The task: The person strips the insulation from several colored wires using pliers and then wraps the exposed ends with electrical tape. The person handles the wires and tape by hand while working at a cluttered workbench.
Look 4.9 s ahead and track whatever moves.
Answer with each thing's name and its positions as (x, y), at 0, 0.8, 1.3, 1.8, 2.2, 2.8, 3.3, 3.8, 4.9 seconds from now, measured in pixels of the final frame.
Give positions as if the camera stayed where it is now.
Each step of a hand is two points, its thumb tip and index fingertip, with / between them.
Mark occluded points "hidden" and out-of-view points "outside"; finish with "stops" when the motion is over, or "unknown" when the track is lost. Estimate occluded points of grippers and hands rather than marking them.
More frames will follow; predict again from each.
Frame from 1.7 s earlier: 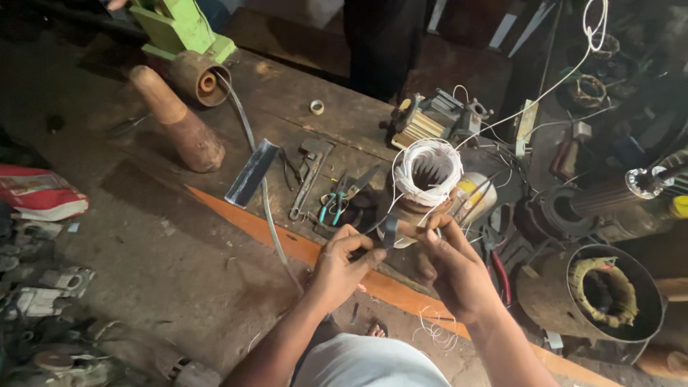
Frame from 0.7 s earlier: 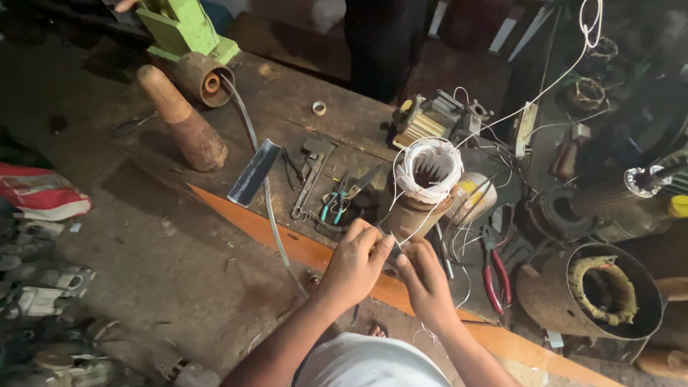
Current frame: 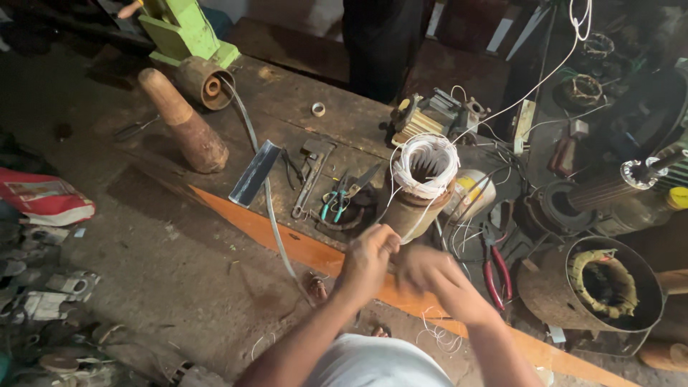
black electrical tape roll: (389, 261) (385, 284) (380, 292) (369, 275) (373, 290) (373, 283) (361, 252) (362, 246) (392, 276)
grey cable with colored wire ends: (275, 231) (271, 240) (259, 242) (261, 247) (262, 246) (263, 243) (264, 242) (267, 243) (271, 234)
left hand: (392, 234)/(392, 238) (367, 288)/(364, 274) (355, 279)/(347, 270) (351, 279)/(352, 259) (354, 283)/(358, 274) (348, 274)/(345, 268) (364, 265)/(355, 261) (364, 264)/(357, 267) (369, 265)/(365, 256)
right hand: (398, 280)/(389, 285) (385, 306)/(394, 296) (384, 312)/(391, 303) (375, 292)/(375, 287) (382, 321)/(375, 302) (386, 302)/(399, 270) (375, 287)/(386, 275) (396, 288)/(405, 274) (405, 272)/(420, 267)

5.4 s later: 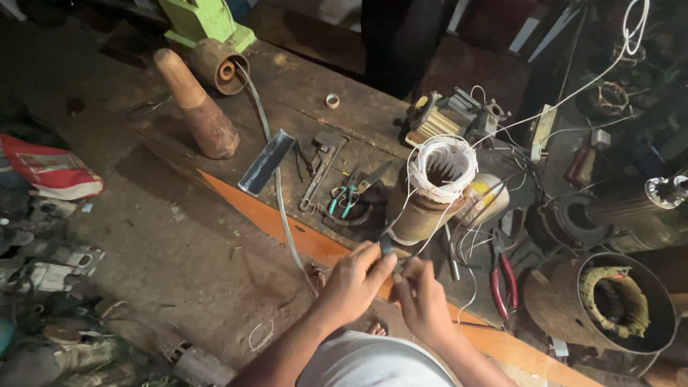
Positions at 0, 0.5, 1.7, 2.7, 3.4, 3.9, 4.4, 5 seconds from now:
black electrical tape roll: (386, 247) (396, 242) (400, 248) (406, 245) (399, 227) (404, 229) (416, 250) hidden
left hand: (394, 258)/(378, 266) (395, 259)/(380, 264) (396, 269)/(389, 261) (399, 236)/(387, 242) (397, 246)/(392, 249) (398, 251)/(389, 245) (405, 240)/(395, 239) (415, 239)/(411, 245)
right hand: (400, 277)/(410, 273) (422, 269)/(432, 262) (438, 255)/(441, 251) (422, 263)/(428, 246) (443, 247)/(446, 240) (439, 234)/(439, 231) (422, 259)/(419, 256) (412, 272)/(403, 261)

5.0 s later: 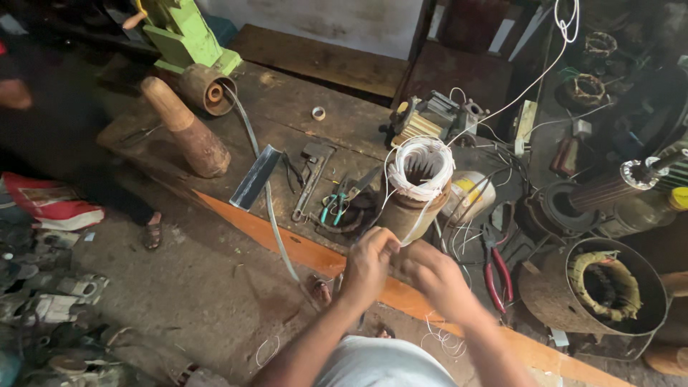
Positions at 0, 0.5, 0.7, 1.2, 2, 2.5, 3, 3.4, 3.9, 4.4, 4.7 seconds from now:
grey cable with colored wire ends: (275, 231) (270, 230) (268, 217) (268, 217) (264, 227) (258, 199) (247, 188) (252, 197) (248, 175) (242, 179) (238, 171)
left hand: (396, 234)/(393, 241) (403, 249)/(396, 244) (375, 228)/(375, 221) (357, 191)/(357, 187) (374, 236)/(393, 247) (370, 195)/(371, 201) (370, 194)/(377, 203) (372, 196)/(377, 202) (327, 268)/(334, 270) (323, 265)/(343, 265) (323, 269)/(336, 271)
right hand: (392, 266)/(385, 256) (461, 258)/(454, 242) (467, 258)/(470, 242) (384, 311)/(386, 298) (330, 320)/(342, 301) (343, 334)/(351, 319) (341, 312)/(365, 307) (348, 319)/(357, 303) (339, 316)/(333, 309) (338, 311)/(334, 302) (336, 306)/(341, 300)

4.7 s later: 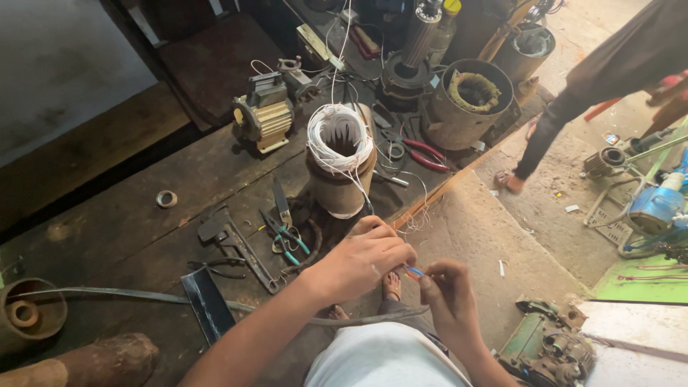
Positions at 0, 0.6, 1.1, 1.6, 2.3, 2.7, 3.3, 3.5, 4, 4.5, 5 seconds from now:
grey cable with colored wire ends: (239, 306) (237, 300) (262, 311) (262, 315) (290, 322) (285, 324) (260, 318) (259, 318) (252, 311) (272, 312) (261, 317)
long white lead wire: (343, 45) (343, 45) (343, 45) (343, 45) (343, 45) (347, 7) (290, 3) (262, 18) (349, 242) (435, 97) (414, 239)
left hand: (402, 271)/(410, 260) (375, 219)/(388, 210) (360, 175)/(365, 177) (357, 180)/(360, 182) (389, 236)/(392, 229) (346, 84)/(346, 82) outside outside/(278, 28) (334, 121)/(309, 132) (384, 93)/(375, 90) (366, 173)/(367, 161)
right hand: (424, 281)/(421, 274) (437, 293)/(438, 289) (428, 278)/(426, 264) (425, 287)/(424, 269) (420, 286)/(420, 270) (420, 286)/(419, 270) (425, 283)/(421, 270) (427, 283)/(423, 269) (428, 280)/(425, 266) (426, 279)/(425, 263) (428, 277)/(423, 260)

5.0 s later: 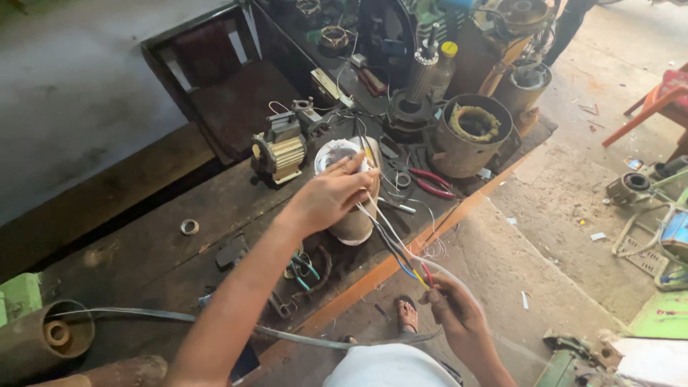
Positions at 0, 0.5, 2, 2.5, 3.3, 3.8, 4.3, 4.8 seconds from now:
grey cable with colored wire ends: (269, 332) (277, 331) (275, 326) (275, 330) (276, 324) (278, 323) (268, 311) (302, 275)
long white lead wire: (414, 255) (401, 254) (415, 256) (419, 262) (438, 254) (436, 270) (460, 268) (487, 169)
left hand: (368, 193)/(368, 182) (375, 206)/(377, 204) (383, 226)/(375, 216) (381, 219)/(372, 211) (383, 228)/(374, 218) (386, 224)/(374, 215) (417, 280)/(421, 261) (429, 223)/(424, 217)
right hand: (433, 295)/(428, 279) (430, 297)/(425, 275) (427, 282)/(417, 271) (425, 282)/(414, 274) (424, 281)/(432, 254) (424, 275)/(426, 269) (430, 276)/(436, 270) (451, 248)/(460, 237)

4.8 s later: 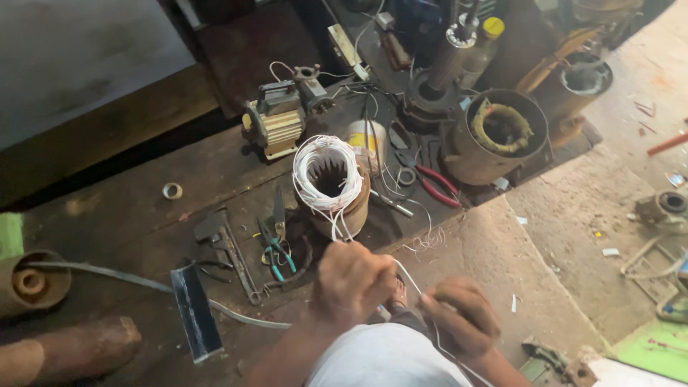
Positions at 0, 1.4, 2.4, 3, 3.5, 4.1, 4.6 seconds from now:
grey cable with colored wire ends: (231, 314) (251, 318) (267, 334) (266, 320) (262, 324) stops
long white lead wire: (428, 306) (464, 215) (506, 227) (524, 185) (552, 184) (539, 193) (533, 219)
small flat metal blade: hidden (402, 117) (427, 211) (431, 206) (435, 202) (437, 206) (464, 239)
left hand: (394, 272)/(387, 269) (390, 211)/(380, 203) (433, 236)/(421, 240) (444, 252)/(422, 262) (438, 237)/(413, 253) (449, 240)/(412, 254) (466, 262)/(445, 262)
right hand: (415, 300)/(425, 296) (402, 136)/(402, 132) (445, 230)/(418, 208) (626, 169)/(603, 147) (455, 239)/(425, 190) (439, 235)/(421, 197) (482, 253)/(446, 234)

